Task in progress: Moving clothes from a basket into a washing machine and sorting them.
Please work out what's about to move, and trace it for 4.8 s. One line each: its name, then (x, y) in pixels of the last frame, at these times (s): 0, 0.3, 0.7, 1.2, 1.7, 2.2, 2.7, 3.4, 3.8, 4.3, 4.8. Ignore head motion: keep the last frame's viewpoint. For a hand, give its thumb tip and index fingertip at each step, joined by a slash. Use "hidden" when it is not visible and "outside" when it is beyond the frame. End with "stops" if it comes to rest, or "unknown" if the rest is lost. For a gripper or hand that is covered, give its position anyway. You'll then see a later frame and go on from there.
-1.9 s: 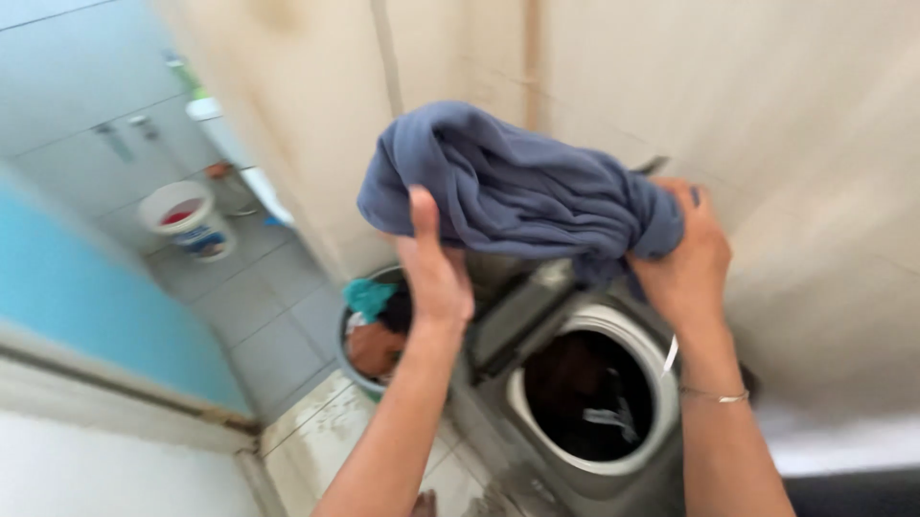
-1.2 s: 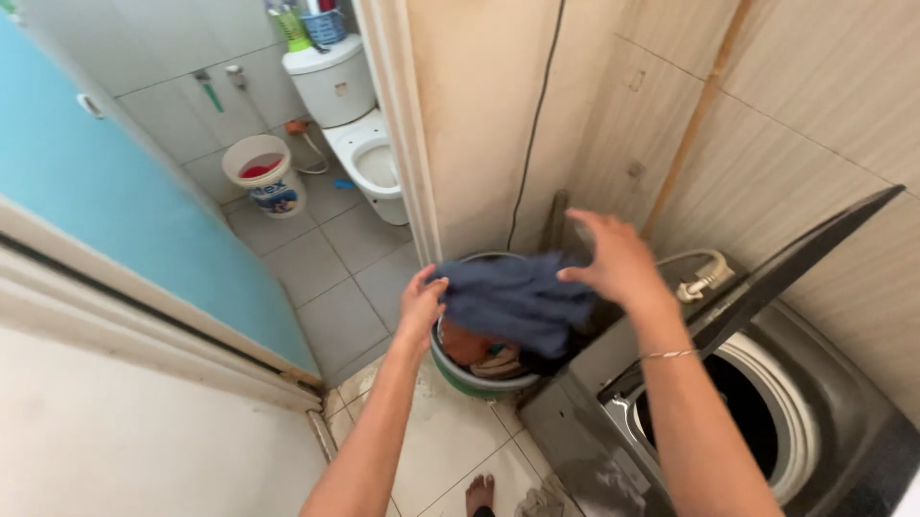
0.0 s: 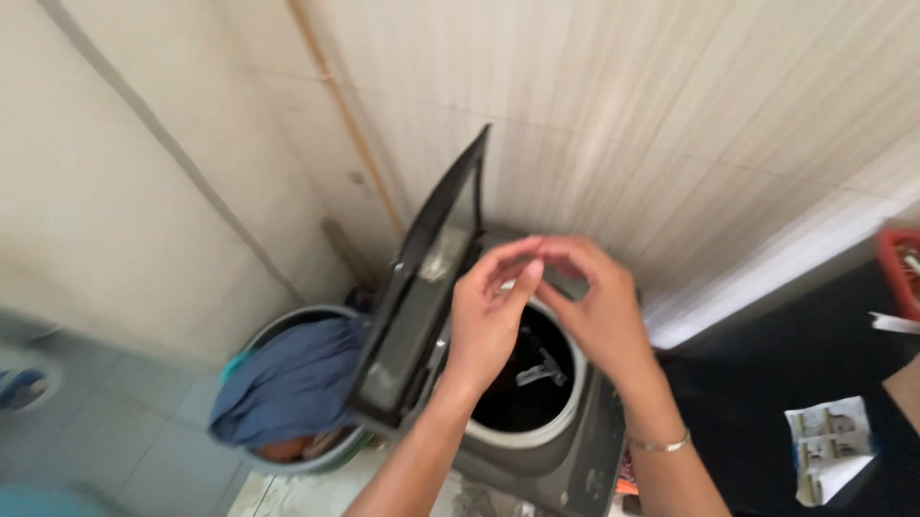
dark brown garment: (466, 355) (466, 355) (492, 332) (502, 340) (548, 329) (553, 378) (591, 385) (545, 364) (514, 350) (573, 366) (637, 366)
left hand: (537, 269)/(537, 243) (551, 288)/(555, 275) (491, 342)/(491, 333) (490, 316)/(494, 314) (498, 319)/(509, 310) (560, 354)/(552, 313) (565, 365)/(559, 306) (566, 295)/(540, 284) (508, 255)/(492, 249) (588, 260)/(577, 273) (573, 344)/(563, 331)
right hand: (532, 280)/(540, 250) (556, 294)/(557, 277) (503, 341)/(507, 319) (507, 343)/(502, 331) (577, 317)/(554, 309) (597, 331)/(604, 303) (609, 323)/(613, 309) (612, 288)/(631, 276) (578, 309)/(596, 297) (580, 324)/(579, 258) (692, 288)/(686, 248)

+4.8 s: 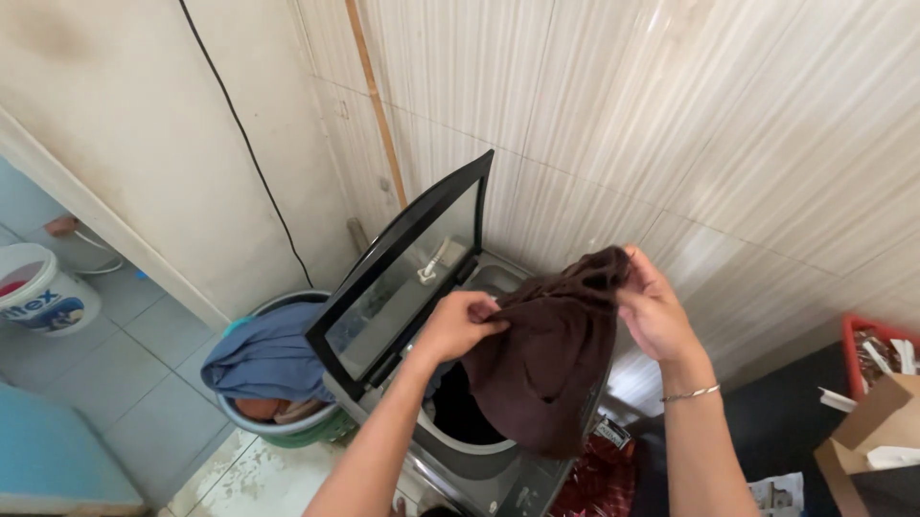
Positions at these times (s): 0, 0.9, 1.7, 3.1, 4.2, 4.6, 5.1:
dark brown garment: (549, 352) (495, 373) (479, 337) (525, 359) (491, 344) (494, 354) (529, 310)
left hand: (503, 328)/(499, 317) (483, 298)/(506, 274) (460, 255)/(457, 208) (523, 299)/(535, 289) (421, 293)/(446, 274) (432, 286)/(447, 289) (522, 263)/(518, 226)
right hand: (615, 295)/(612, 257) (547, 364)/(540, 328) (514, 363)/(548, 373) (542, 300)/(548, 290) (614, 342)/(609, 330) (630, 334)/(622, 313) (570, 255)/(559, 229)

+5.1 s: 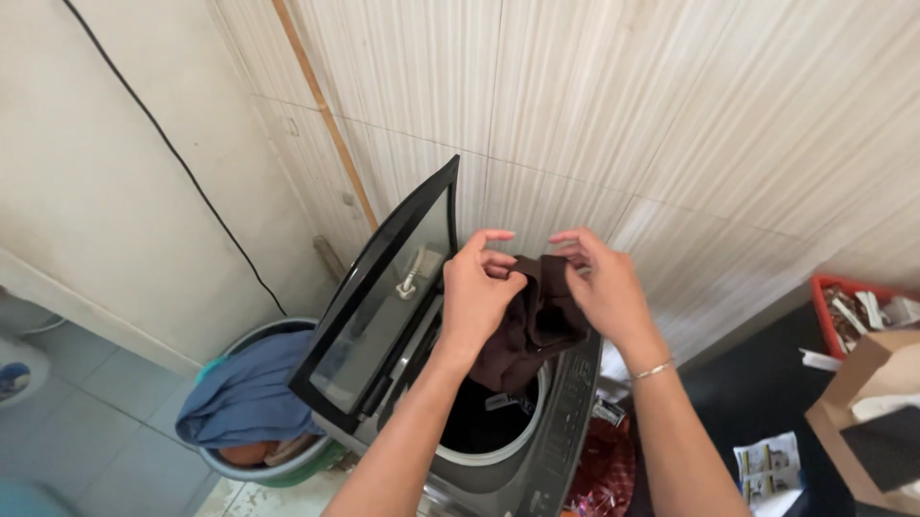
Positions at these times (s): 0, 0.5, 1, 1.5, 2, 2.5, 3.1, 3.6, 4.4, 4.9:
dark brown garment: (532, 323) (517, 350) (484, 345) (471, 322) (492, 296) (522, 293) (499, 331) (507, 312) (486, 311) (528, 315)
left hand: (520, 276)/(512, 238) (523, 257)/(511, 221) (497, 274)/(504, 266) (503, 313)/(508, 286) (526, 300)/(455, 229) (516, 314)/(499, 288) (486, 307)/(496, 281) (491, 327)/(491, 278) (506, 349)/(485, 257) (541, 343)/(529, 261)
right hand: (567, 262)/(554, 238) (520, 300)/(514, 234) (516, 325)/(506, 240) (497, 253)/(528, 218) (482, 257)/(504, 204) (529, 263)/(540, 211) (535, 361)/(554, 279) (530, 304)/(528, 277) (512, 301)/(501, 257) (541, 294)/(534, 255)

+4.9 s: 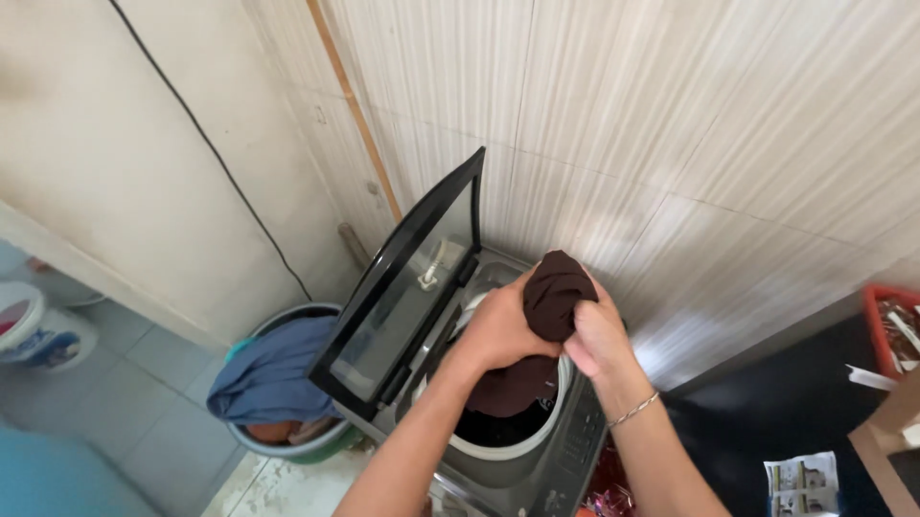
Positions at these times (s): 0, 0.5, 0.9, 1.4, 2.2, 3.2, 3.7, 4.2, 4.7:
dark brown garment: (546, 319) (546, 354) (538, 337) (503, 328) (500, 276) (507, 299) (541, 309) (511, 263) (487, 285)
left hand: (560, 350)/(549, 264) (574, 347)/(577, 296) (570, 314)/(566, 278) (525, 273)/(508, 265) (524, 275)/(531, 239) (544, 290)/(520, 273) (565, 285)/(558, 286) (534, 278)/(519, 253) (514, 284)/(495, 260)
right hand: (561, 297)/(555, 257) (605, 322)/(541, 228) (522, 265)/(524, 258) (490, 233)/(497, 241) (469, 313)/(475, 277) (517, 350)/(534, 273) (602, 346)/(535, 339) (475, 307)/(486, 290) (466, 332)/(470, 320)

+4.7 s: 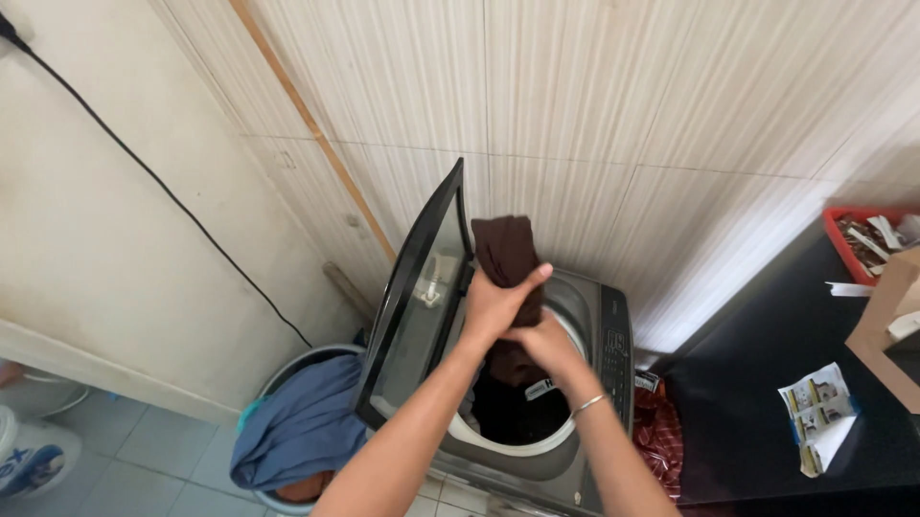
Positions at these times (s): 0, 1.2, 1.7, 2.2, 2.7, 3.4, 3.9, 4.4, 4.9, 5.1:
dark brown garment: (512, 280) (580, 320) (547, 325) (546, 332) (534, 343) (546, 302) (563, 294) (582, 289) (585, 280) (577, 277)
left hand: (542, 272)/(514, 254) (530, 310)/(543, 284) (516, 322)/(518, 311) (516, 343)/(514, 330) (508, 354)/(508, 347) (547, 341)/(520, 318) (565, 290)/(558, 284) (589, 282)/(567, 265) (551, 324)/(520, 300) (523, 344)/(487, 317)
right hand: (502, 330)/(500, 319) (583, 356)/(569, 320) (552, 351)/(553, 311) (552, 347)/(557, 320) (546, 355)/(546, 329) (558, 346)/(578, 306) (604, 291)/(588, 289) (620, 285)/(610, 312) (643, 240)/(626, 233) (633, 225)/(612, 216)

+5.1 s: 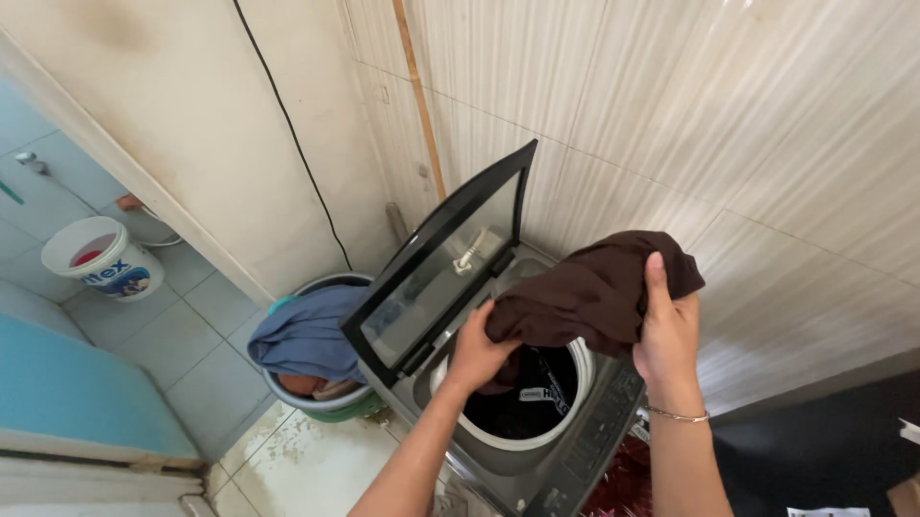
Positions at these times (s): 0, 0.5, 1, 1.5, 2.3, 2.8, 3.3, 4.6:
dark brown garment: (589, 294) (564, 275) (545, 315) (540, 280) (558, 321) (544, 340) (550, 323) (575, 316)
left hand: (517, 340)/(493, 302) (471, 314)/(504, 332) (509, 254)/(511, 229) (493, 208)/(473, 173) (568, 306)/(512, 231) (541, 281)/(531, 273) (475, 265)/(461, 260) (544, 286)/(544, 239)
right hand: (659, 260)/(644, 245) (641, 239)/(600, 230) (608, 329)/(603, 310) (630, 321)/(629, 292) (583, 287)/(590, 253) (568, 301)/(577, 261) (653, 281)/(664, 292) (592, 280)/(593, 269)

